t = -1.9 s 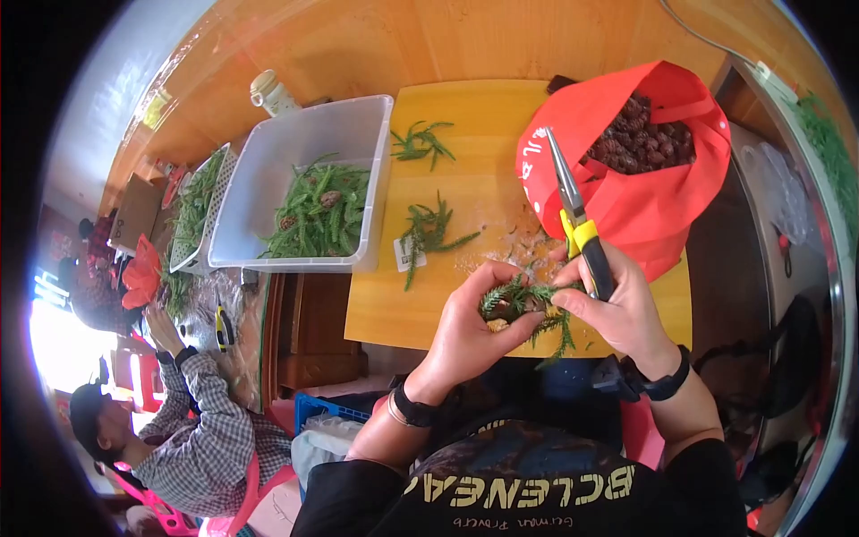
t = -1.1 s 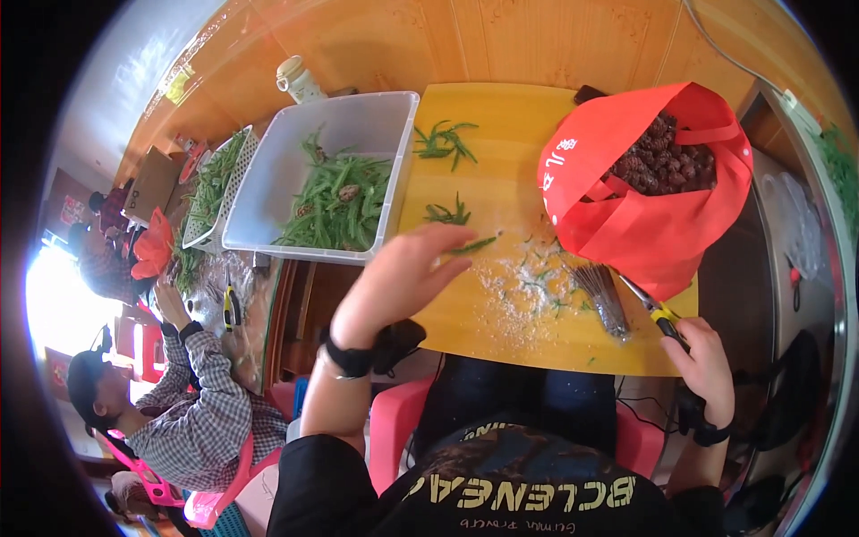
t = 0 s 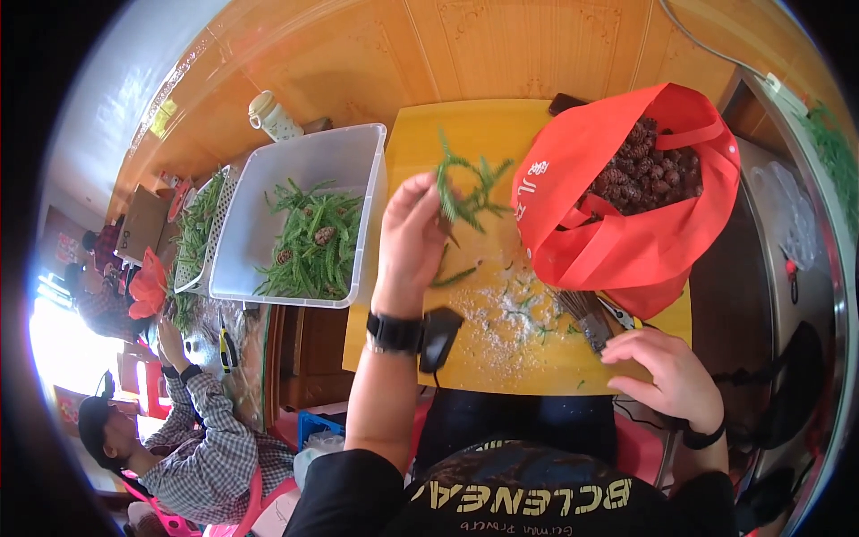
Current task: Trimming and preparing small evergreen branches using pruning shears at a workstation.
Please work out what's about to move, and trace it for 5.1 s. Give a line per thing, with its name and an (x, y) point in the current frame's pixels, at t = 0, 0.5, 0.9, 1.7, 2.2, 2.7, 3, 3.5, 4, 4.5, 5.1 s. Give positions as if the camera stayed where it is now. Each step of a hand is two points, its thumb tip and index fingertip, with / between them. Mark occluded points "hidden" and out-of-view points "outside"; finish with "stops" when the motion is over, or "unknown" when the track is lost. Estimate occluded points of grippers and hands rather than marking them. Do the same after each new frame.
small evergreen sprig ring: (466, 191) (449, 328) (456, 330) (465, 325) (469, 322) (473, 319) (477, 319) (427, 303) (421, 310) stops
left hand: (432, 193)/(429, 175) (377, 362)/(378, 345) (379, 355)/(392, 325) (386, 358)/(397, 320) (376, 356)/(404, 319) (421, 360)/(412, 318) (423, 357)/(417, 317) (422, 327)/(419, 301) (490, 338)/(490, 311) (496, 308)/(497, 292) (492, 303)/(489, 290)
right hand: (616, 388)/(614, 359) (439, 370)/(439, 334) (432, 359)/(434, 329) (435, 348)/(425, 341) (443, 352)/(435, 340) (452, 356)/(439, 342) (457, 356)/(445, 342) (515, 340)/(514, 331) (524, 325)/(526, 310) (517, 314)/(515, 296) (522, 308)/(522, 295)

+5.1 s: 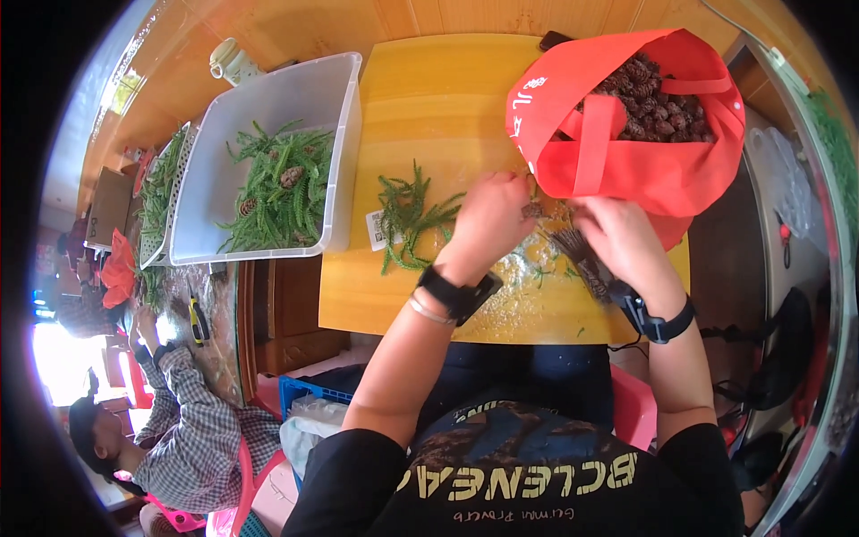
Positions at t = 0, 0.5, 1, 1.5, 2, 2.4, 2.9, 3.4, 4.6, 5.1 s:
small brown pine cone: (533, 211) (489, 240) (459, 272) (422, 273) (452, 291) (455, 300) (460, 295) (476, 302) (557, 300) (586, 300)
thin brown wire piece: hidden hidden hidden hidden hidden hidden (501, 265) (499, 306) (581, 298) (603, 296)
left hand: (527, 217)/(523, 199) (493, 254)/(484, 227) (462, 292)/(463, 252) (417, 279)/(428, 248) (445, 295)/(457, 265) (449, 303)/(460, 273) (457, 301)/(461, 268) (488, 325)/(473, 277) (538, 300)/(554, 279) (571, 302)/(582, 280)
right hand: (580, 220)/(579, 200) (541, 223)/(546, 217) (529, 243)/(536, 236) (505, 231)/(509, 229) (528, 254)/(532, 251) (528, 262)/(536, 260) (515, 271)/(518, 257) (527, 311)/(517, 302) (598, 301)/(608, 301) (609, 299)/(621, 292)

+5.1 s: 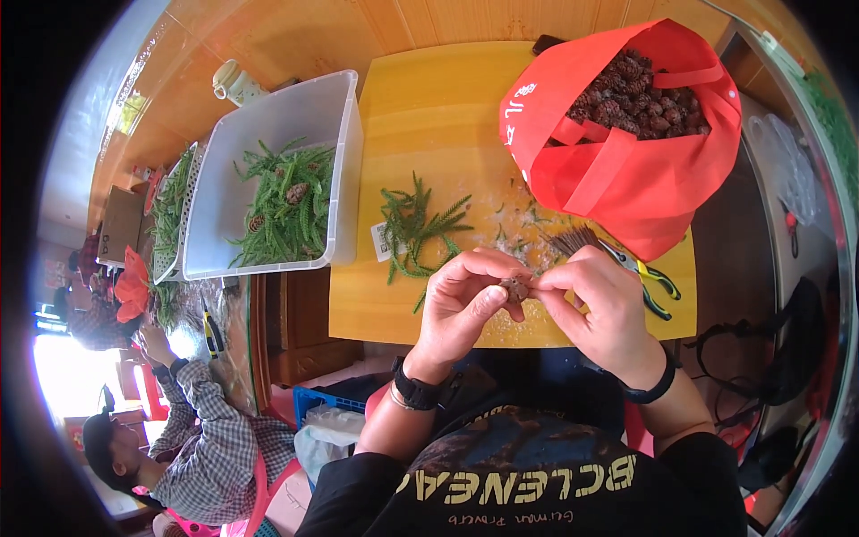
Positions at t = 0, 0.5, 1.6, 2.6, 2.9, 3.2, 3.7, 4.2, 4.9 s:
small brown pine cone: (514, 290) (522, 305) (526, 319) (496, 314) (487, 329) (483, 354) (470, 354) (460, 350) (475, 325)
thin brown wire piece: (532, 286) (537, 295) hidden (503, 301) (497, 310) (496, 337) (482, 341) (466, 327) (484, 308)
left hand: (499, 292)/(510, 274) (502, 295)/(527, 285) (536, 327)/(539, 314) (489, 321)/(495, 305) (474, 335)/(483, 319) (469, 357)/(481, 335) (467, 363)/(477, 340) (464, 366)/(460, 334) (474, 333)/(471, 307)
right hand: (544, 289)/(548, 282) (553, 293)/(557, 283) (569, 319)/(541, 293) (511, 296)/(520, 294) (500, 311)/(497, 293) (494, 357)/(491, 336) (484, 359)/(491, 342) (475, 346)/(480, 338) (561, 326)/(564, 287)

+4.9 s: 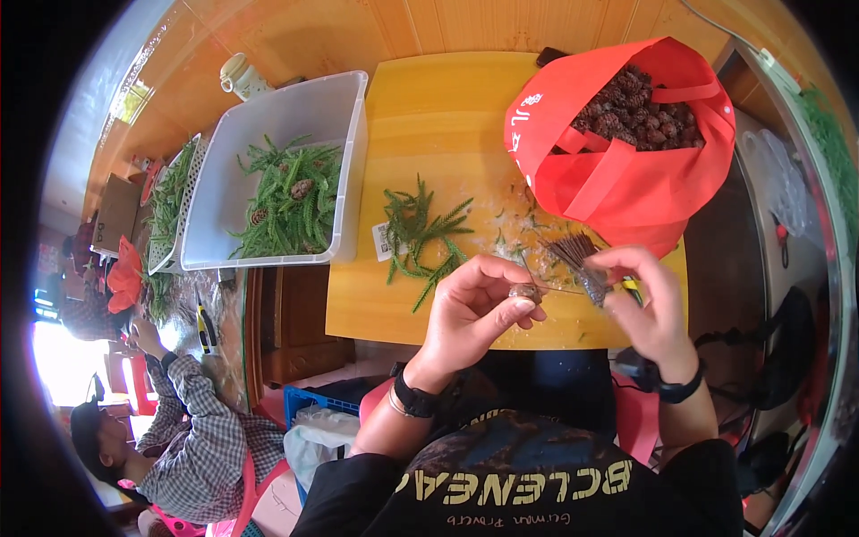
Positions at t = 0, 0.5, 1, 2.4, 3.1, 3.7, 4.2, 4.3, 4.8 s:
yellow and black needle-nose pliers: (631, 286) (613, 299) (602, 335) (552, 329) (565, 321) (585, 320) (599, 320) stops
small brown pine cone: (525, 295) (464, 312) (481, 309) (469, 310) (487, 290) (498, 285) (508, 285) (512, 285) (495, 279)
thin brown wire piece: (534, 279) (473, 297) (489, 291) (480, 283) (496, 260) (512, 257) (518, 252) (519, 253) (502, 254)
left hand: (526, 302)/(520, 280) (460, 324)/(462, 291) (481, 322)/(473, 290) (470, 323)/(465, 298) (469, 295)/(485, 277) (505, 301)/(497, 278) (518, 298)/(506, 279) (517, 296)/(507, 284) (499, 294)/(485, 260)
right hand: (600, 301)/(601, 266) (628, 322)/(635, 299) (607, 368)/(613, 350) (557, 362)/(590, 349) (568, 343)/(591, 332) (583, 344)/(603, 333) (596, 343)/(613, 331) (597, 344)/(614, 332) (593, 355)/(607, 339)

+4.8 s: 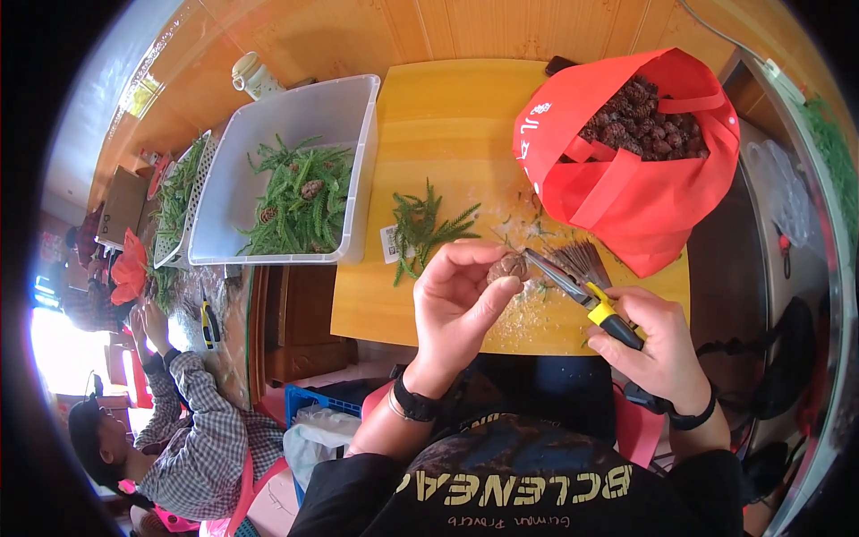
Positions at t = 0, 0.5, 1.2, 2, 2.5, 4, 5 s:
yellow and black needle-nose pliers: (599, 307) (621, 278) hidden hidden hidden (623, 285) (610, 338)
small brown pine cone: (507, 270) (504, 272) (595, 295) (589, 289) (580, 297) (537, 320) (518, 322)
thin brown wire piece: (514, 247) (505, 243) (611, 278) (600, 268) hidden (530, 288) (518, 285)
left hand: (511, 284)/(499, 253) (497, 280)/(506, 240) (592, 301)/(597, 274) (590, 295)/(592, 276) (577, 297)/(584, 286) (523, 319)/(537, 290) (505, 318)/(519, 298)
right hand: (597, 344)/(610, 330) (623, 313)/(640, 300) (619, 299)/(629, 277) (616, 279)/(612, 269) (600, 281)/(589, 276) (641, 320)/(650, 307) (628, 378)/(634, 369)

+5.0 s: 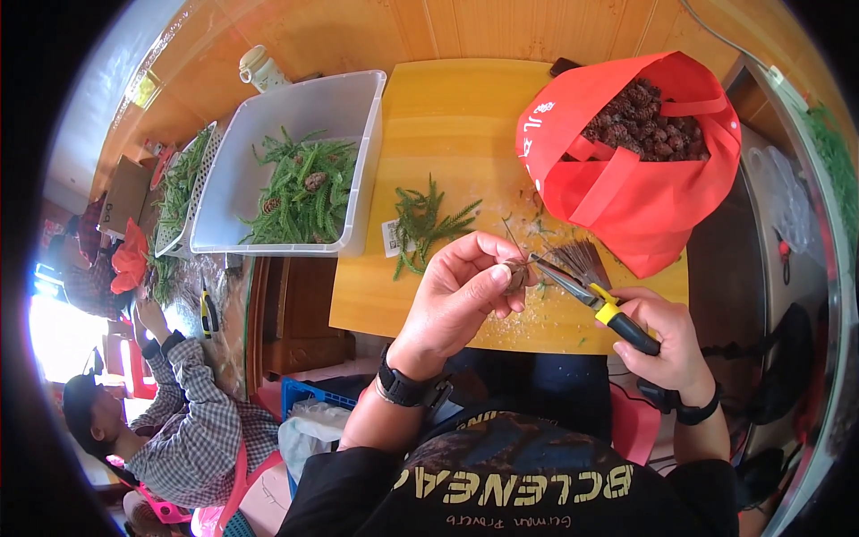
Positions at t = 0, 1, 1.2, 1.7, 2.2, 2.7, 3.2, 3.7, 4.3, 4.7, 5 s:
yellow and black needle-nose pliers: (604, 306) (609, 303) (615, 296) (628, 296) (649, 295) (649, 293) (661, 282) (593, 264) (524, 263) stops
small evergreen sprig ring: (427, 247) (427, 247) (427, 247) (427, 247) (427, 247) (427, 247) (427, 247) (427, 247) (427, 247) (427, 247) (375, 248)
small brown pine cone: (514, 275) (531, 269) (537, 258) (574, 246) (605, 241) (604, 242) (560, 235) (479, 242) (432, 253) (418, 260) (465, 257)
thin brown wire piece: (514, 240) (533, 237) (541, 226) (568, 218) (599, 211) (598, 211) (558, 205) (473, 211) (437, 228) (424, 245) hidden
left hand: (502, 270)/(515, 254) (531, 274)/(528, 255) (550, 265)/(536, 244) (571, 256)/(579, 247) (602, 252)/(596, 221) (592, 254)/(602, 239) (563, 250)/(556, 217) (482, 253)/(475, 226) (423, 257)/(424, 231) (411, 268)/(411, 250) (395, 255)/(390, 241)
right hand: (623, 346)/(628, 337) (627, 333)/(647, 336) (629, 330)/(644, 329) (646, 324)/(647, 322) (667, 319)/(662, 315) (669, 321)/(672, 315) (669, 328)/(681, 308) (604, 303)/(621, 287) (485, 268)/(484, 242) (419, 271)/(424, 244) (462, 266)/(462, 245)

